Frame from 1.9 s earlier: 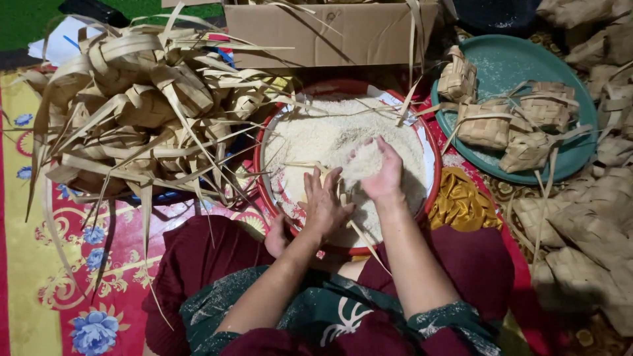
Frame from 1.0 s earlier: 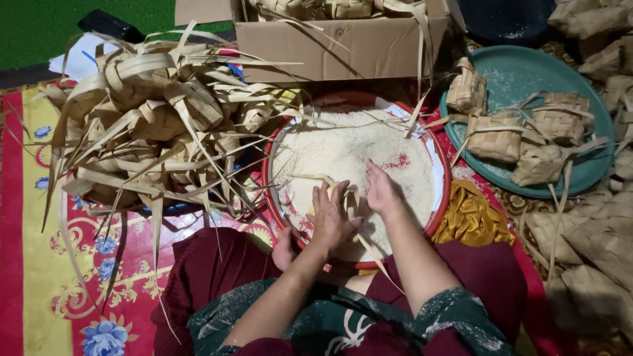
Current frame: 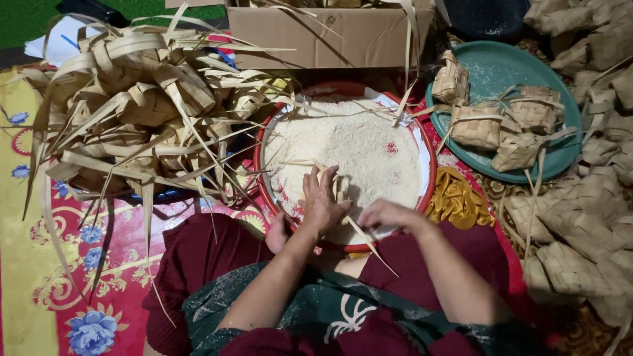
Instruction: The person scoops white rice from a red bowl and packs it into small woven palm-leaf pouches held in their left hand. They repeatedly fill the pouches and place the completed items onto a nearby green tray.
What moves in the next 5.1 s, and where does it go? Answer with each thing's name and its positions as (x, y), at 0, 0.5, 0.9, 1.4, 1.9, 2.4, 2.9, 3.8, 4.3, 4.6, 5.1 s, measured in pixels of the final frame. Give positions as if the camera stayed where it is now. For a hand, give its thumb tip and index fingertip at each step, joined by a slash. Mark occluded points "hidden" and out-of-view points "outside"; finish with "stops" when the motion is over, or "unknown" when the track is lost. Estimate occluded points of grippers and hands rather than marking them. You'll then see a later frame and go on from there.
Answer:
right hand: (366, 229)/(356, 231) (371, 220)/(352, 212) (387, 168)/(385, 163) (365, 150)/(355, 155) (377, 127)/(362, 138) (358, 152)/(357, 156) (382, 133)/(368, 145) (371, 148)/(357, 147) (387, 127)/(356, 138) (363, 162)/(363, 174) (381, 136)/(362, 140)

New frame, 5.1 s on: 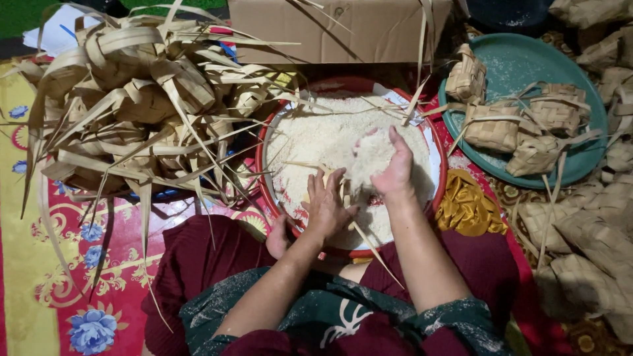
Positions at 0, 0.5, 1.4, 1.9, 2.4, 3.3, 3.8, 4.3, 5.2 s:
right hand: (394, 132)/(374, 135) (407, 123)/(391, 126) (391, 118)/(377, 130) (414, 116)/(404, 130) (369, 125)/(358, 134) (365, 150)/(364, 160) (379, 120)/(369, 135) (373, 163)/(377, 173) (379, 132)/(371, 143)

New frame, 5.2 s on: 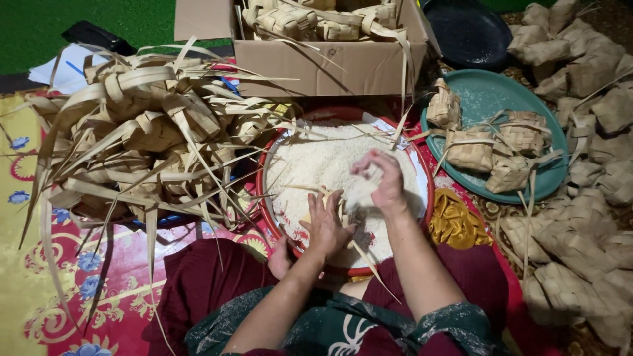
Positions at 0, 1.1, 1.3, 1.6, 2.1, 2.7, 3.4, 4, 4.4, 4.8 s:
right hand: (368, 155)/(361, 165) (367, 172)/(364, 181) (362, 169)/(355, 178) (383, 156)/(376, 164) (386, 153)/(370, 164) (368, 157)/(357, 165) (371, 186)/(368, 199) (364, 174)/(354, 172) (390, 145)/(377, 159) (392, 145)/(370, 156)

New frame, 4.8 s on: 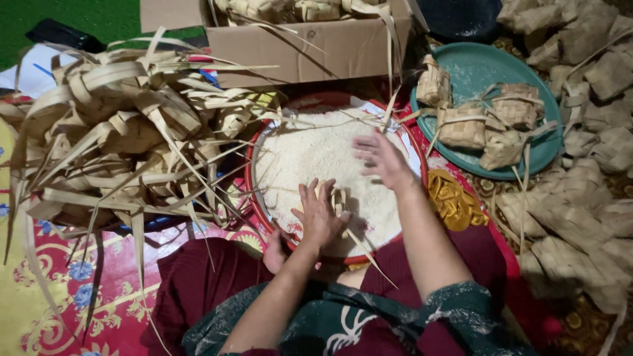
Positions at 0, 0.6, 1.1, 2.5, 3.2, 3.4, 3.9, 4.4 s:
right hand: (376, 126)/(356, 138) (344, 144)/(337, 151) (365, 119)/(357, 140) (364, 125)/(359, 145) (346, 155)/(338, 165) (351, 149)/(342, 152) (352, 135)/(352, 151) (402, 130)/(394, 137)

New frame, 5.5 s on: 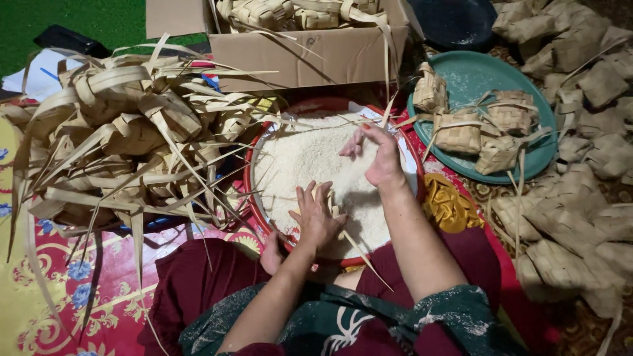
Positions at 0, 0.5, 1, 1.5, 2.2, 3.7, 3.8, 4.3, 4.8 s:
woven palm-leaf pouch: (323, 209) (326, 208) (323, 210) (320, 212) (319, 218) (311, 216) (317, 218) (325, 216) (327, 217)
left hand: (346, 219)/(330, 186) (347, 220)/(331, 188) (346, 221)/(328, 188) (340, 220)/(326, 192) (329, 215)/(315, 194) (323, 219)/(308, 197) (327, 220)/(315, 200) (345, 238)/(315, 189) (349, 243)/(307, 178)
right hand: (364, 124)/(358, 142) (352, 191)/(361, 194) (368, 155)/(357, 157) (345, 192)/(345, 184) (362, 239)/(348, 230) (333, 188)/(324, 177) (338, 192)/(330, 180) (334, 214)/(330, 212) (316, 194)/(318, 199)

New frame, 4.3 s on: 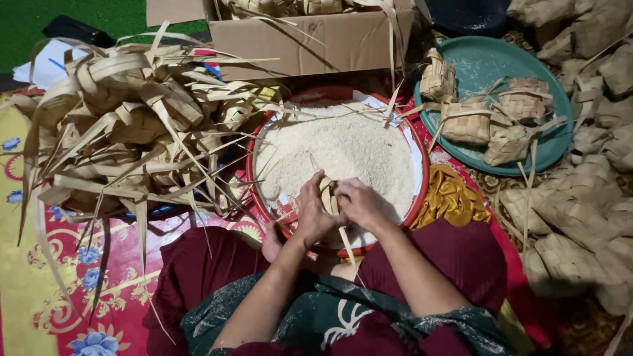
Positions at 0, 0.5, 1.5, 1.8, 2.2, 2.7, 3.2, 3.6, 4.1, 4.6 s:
left hand: (350, 223)/(320, 174) (353, 227)/(313, 164) (354, 226)/(322, 167) (354, 225)/(332, 176) (353, 222)/(335, 181) (348, 224)/(329, 179) (349, 221)/(331, 181) (349, 220)/(330, 181) (340, 218)/(323, 179) (339, 220)/(323, 181)
right hand: (339, 199)/(335, 198) (321, 179)/(323, 183) (318, 165)/(316, 154) (322, 167)/(318, 158) (342, 202)/(339, 180) (387, 173)/(389, 168) (374, 142)/(365, 141) (353, 159)/(345, 159) (330, 194)/(330, 186) (379, 156)/(387, 161)

